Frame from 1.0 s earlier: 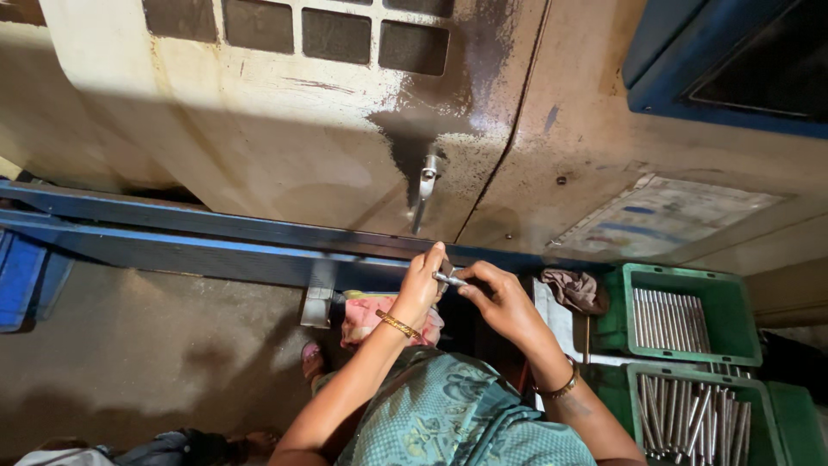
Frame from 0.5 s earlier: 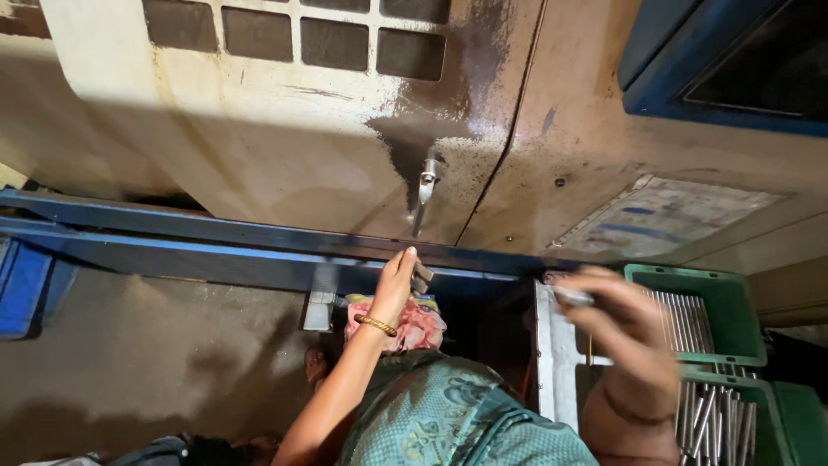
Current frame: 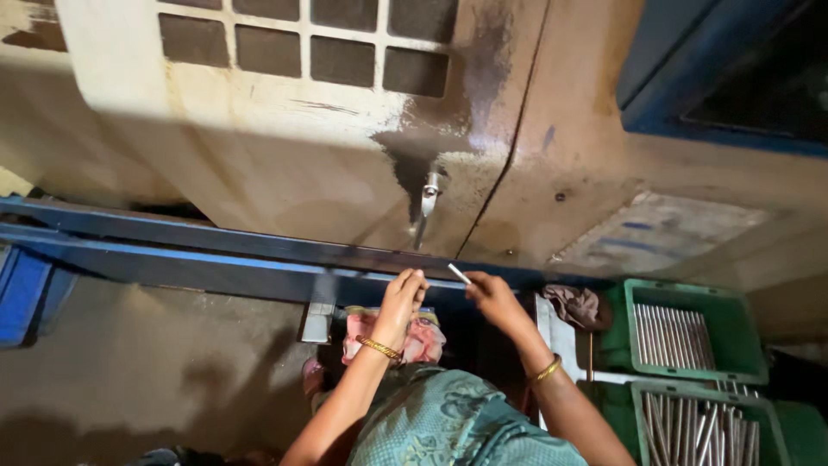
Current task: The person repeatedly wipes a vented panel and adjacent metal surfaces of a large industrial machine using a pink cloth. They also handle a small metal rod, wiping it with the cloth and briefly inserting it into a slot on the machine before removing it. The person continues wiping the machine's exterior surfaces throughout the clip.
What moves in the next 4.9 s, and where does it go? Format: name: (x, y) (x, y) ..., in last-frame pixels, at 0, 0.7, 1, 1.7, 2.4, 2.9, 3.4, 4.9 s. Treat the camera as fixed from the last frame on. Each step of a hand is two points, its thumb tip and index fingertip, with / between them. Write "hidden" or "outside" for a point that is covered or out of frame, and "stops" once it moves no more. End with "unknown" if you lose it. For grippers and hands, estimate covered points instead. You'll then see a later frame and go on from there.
small metal rod: (461, 276) (463, 313) (461, 313) (458, 311) (446, 283) (499, 304) (568, 317) (486, 303)
small flat metal gauge: (420, 287) (452, 313) (448, 317) (445, 301) (444, 290) (490, 329) (549, 332) (567, 339)
left hand: (421, 270)/(424, 285) (474, 321)/(464, 304) (470, 315)/(459, 306) (456, 299)/(457, 297) (432, 269)/(443, 275) (484, 303)/(489, 312) (505, 327)/(507, 319) (507, 309)/(491, 289)
right hand: (467, 286)/(463, 276) (453, 320)/(442, 301) (450, 314)/(440, 303) (447, 309)/(442, 303) (450, 297)/(447, 296) (486, 322)/(493, 316) (538, 323)/(550, 322) (482, 299)/(476, 293)

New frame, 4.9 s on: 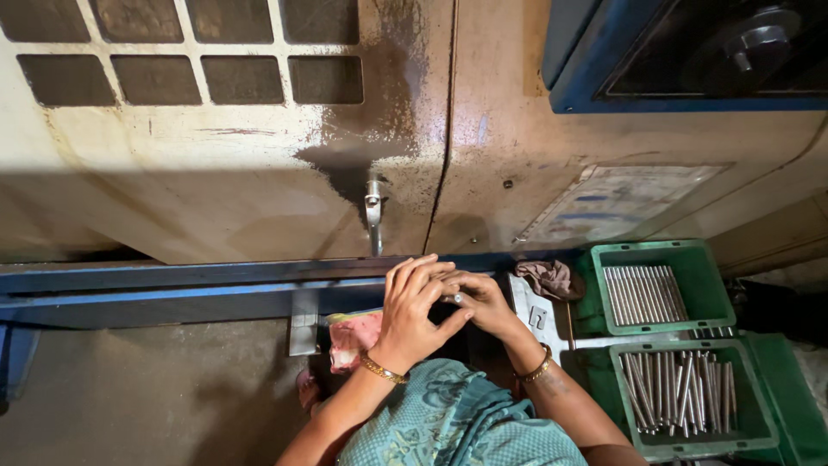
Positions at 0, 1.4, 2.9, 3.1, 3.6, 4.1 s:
small metal rod: (455, 299) (637, 275) hidden hidden hidden hidden
dusty pink cloth: (549, 277) (549, 277) (541, 287) (522, 285) (526, 271) (484, 281)
left hand: (470, 309)/(451, 290) (604, 342)/(622, 312) (541, 268)/(549, 265) (514, 267)/(521, 268) (468, 272)/(470, 258) (498, 285)/(499, 272)
right hand: (450, 295)/(444, 290) (633, 275)/(636, 262) (536, 294)/(550, 267) (527, 302)/(532, 280) (538, 254)/(529, 241) (513, 275)/(499, 237)

